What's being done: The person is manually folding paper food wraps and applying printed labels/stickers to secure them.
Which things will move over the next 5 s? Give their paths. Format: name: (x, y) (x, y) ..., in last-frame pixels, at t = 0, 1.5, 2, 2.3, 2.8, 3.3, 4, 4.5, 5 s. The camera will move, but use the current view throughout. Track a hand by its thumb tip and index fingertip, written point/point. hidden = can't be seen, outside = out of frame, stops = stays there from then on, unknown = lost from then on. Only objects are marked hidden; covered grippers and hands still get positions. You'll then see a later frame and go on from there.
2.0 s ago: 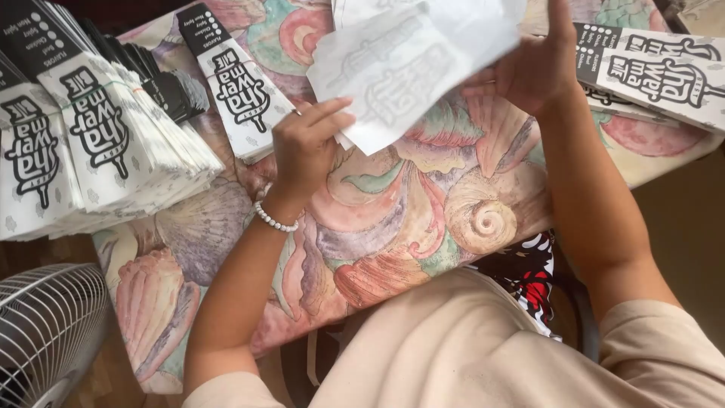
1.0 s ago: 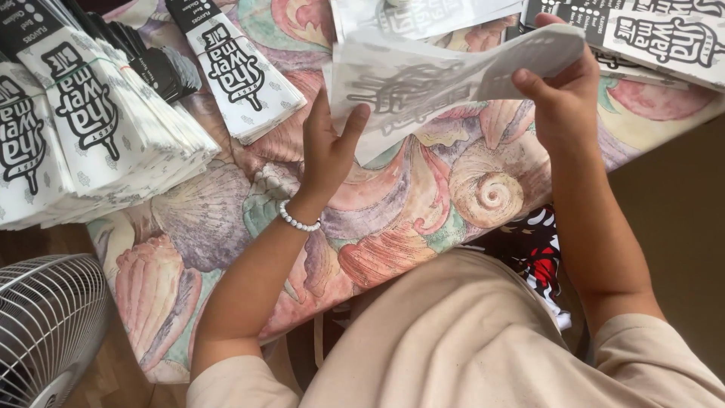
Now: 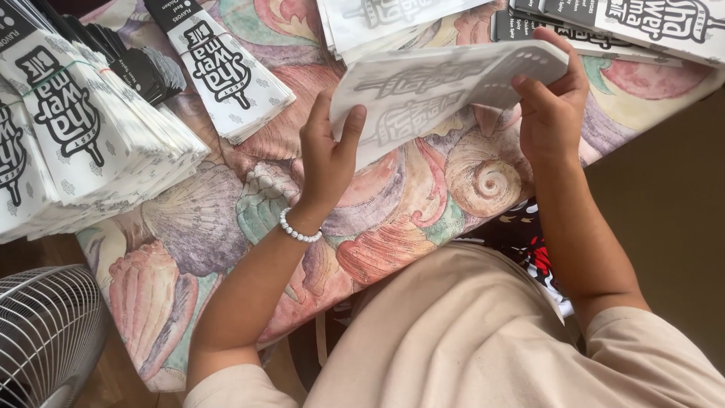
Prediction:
printed shawarma paper wrap: (442, 91) (457, 86) (458, 83) (455, 82) (441, 82) (451, 152) (427, 167) stops
left hand: (360, 109)/(356, 94) (374, 117)/(377, 106) (380, 118)/(384, 108) (378, 117)/(384, 107) (379, 118)/(384, 106) (368, 176)/(365, 155) (348, 116)/(356, 111) (349, 119)/(340, 122) (344, 123)/(345, 118)
right hand: (517, 81)/(538, 35) (522, 88)/(547, 54) (511, 99)/(528, 76) (569, 65)/(624, 25) (471, 17)/(471, 28) (440, 71)/(432, 74) (389, 114)/(387, 114) (396, 109)/(383, 115) (404, 110)/(380, 110)

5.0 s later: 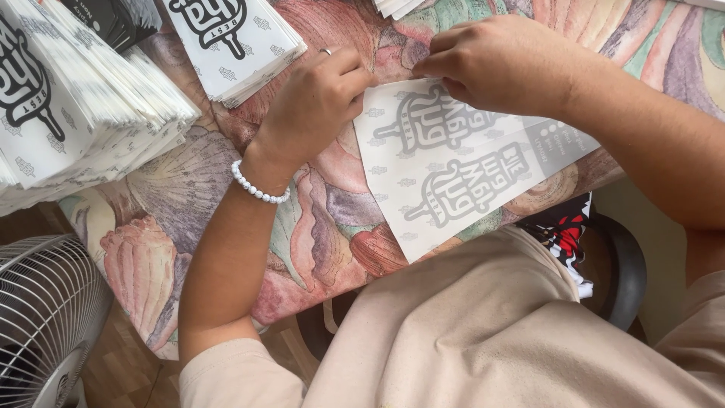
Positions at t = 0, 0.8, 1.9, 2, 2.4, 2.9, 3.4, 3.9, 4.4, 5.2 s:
printed shawarma paper wrap: (470, 153) (469, 159) (475, 161) (476, 162) (482, 149) (481, 154) (481, 152) (483, 151) (487, 145) (478, 154)
left hand: (369, 90)/(371, 85) (377, 91)/(370, 96) (384, 98)/(398, 80) (381, 108)/(402, 74) (383, 112)/(401, 80) (378, 114)/(422, 74) (387, 119)/(438, 79) (389, 119)/(437, 82) (397, 118)/(437, 77) (399, 111)/(423, 78)
right hand: (448, 76)/(416, 74) (432, 98)/(408, 88) (429, 99)/(405, 91) (433, 94)/(411, 97) (550, 47)/(517, 50) (558, 66)/(488, 71) (560, 61)/(475, 73) (561, 61)/(520, 70) (658, 55)/(613, 67) (536, 69)/(522, 82)

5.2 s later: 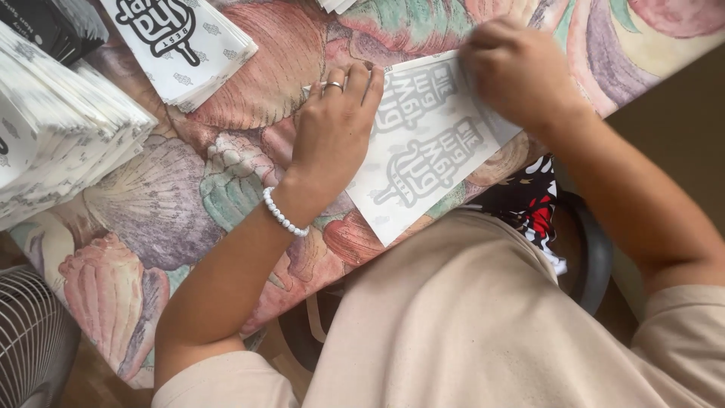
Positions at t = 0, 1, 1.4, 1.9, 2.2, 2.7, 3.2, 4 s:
printed shawarma paper wrap: (436, 136) (456, 110) (490, 18) (506, 86) (453, 76) (448, 65) (461, 71) (448, 71)
left hand: (357, 103)/(375, 70) (432, 86)/(432, 72) (424, 53)/(426, 40) (343, 101)/(348, 16) (356, 84)/(352, 67) (344, 86)/(344, 74) (368, 143)/(371, 135) (368, 146)/(366, 140)
right hand: (476, 52)/(466, 66) outside (549, 38)/outside (535, 20)/(541, 27) (432, 22)/(439, 3) (407, 164)/(399, 147) (408, 156)/(404, 147) (412, 128)/(413, 130)

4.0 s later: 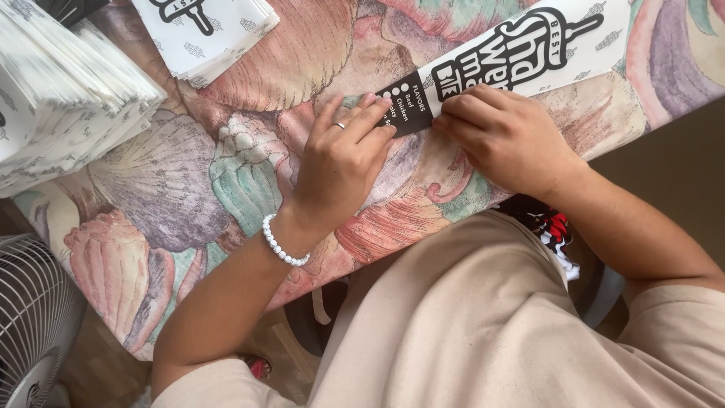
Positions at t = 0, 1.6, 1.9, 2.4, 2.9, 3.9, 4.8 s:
printed shawarma paper wrap: (493, 62) (485, 71) (478, 70) (464, 75) (484, 70) (493, 65) (504, 50)
left hand: (393, 139)/(391, 132) (381, 131)/(386, 134) (373, 138)/(390, 133) (375, 139)/(392, 129) (379, 144)/(438, 115) (380, 146)/(437, 118) (386, 138)/(417, 125)
right hand: (444, 123)/(444, 125) (544, 92)/(534, 87) (498, 85)/(497, 82) (482, 43)/(463, 45) (537, 72)/(556, 40) (504, 110)/(477, 108) (454, 89)/(426, 61)

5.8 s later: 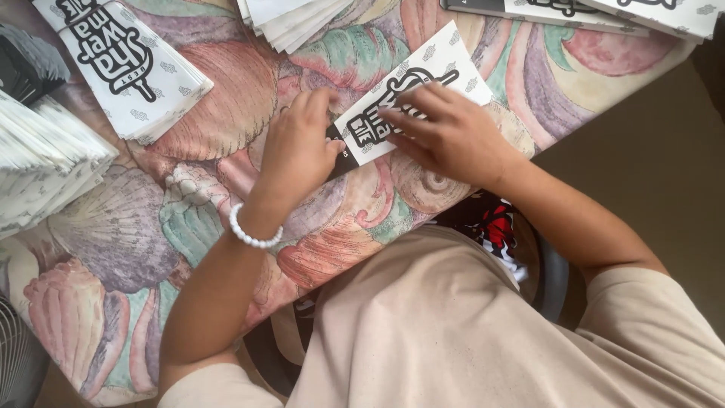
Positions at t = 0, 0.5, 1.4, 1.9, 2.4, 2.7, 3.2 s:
printed shawarma paper wrap: (402, 100) (380, 141) outside hidden hidden hidden hidden
stack of folded shawarma wraps: (600, 11) (600, 11) outside (567, 11) outside outside outside
left hand: (340, 143)/(341, 117) (319, 146)/(311, 158) (520, 86)/(495, 37) (535, 47)/(494, 12) outside outside outside
right hand: (387, 142)/(379, 119) (507, 69)/(503, 74) outside outside outside outside outside

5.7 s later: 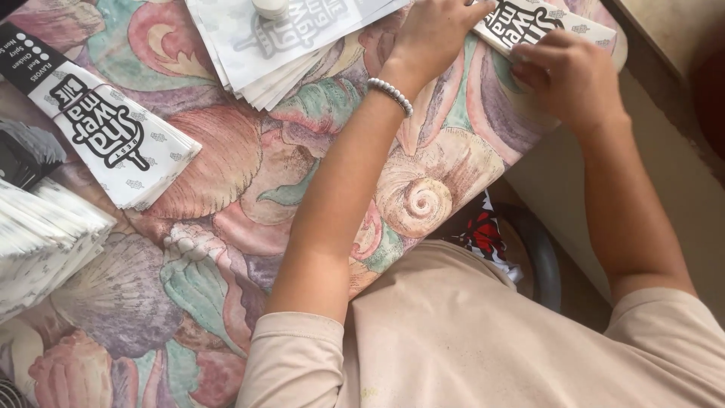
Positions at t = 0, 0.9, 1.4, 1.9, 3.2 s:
stack of folded shawarma wraps: (532, 25) (527, 37) (542, 27) (532, 27) (498, 30)
right hand: (515, 62)/(515, 50) (518, 72)/(528, 33) (539, 75)/(522, 56) (529, 71)/(509, 61) (290, 28)/(284, 45)

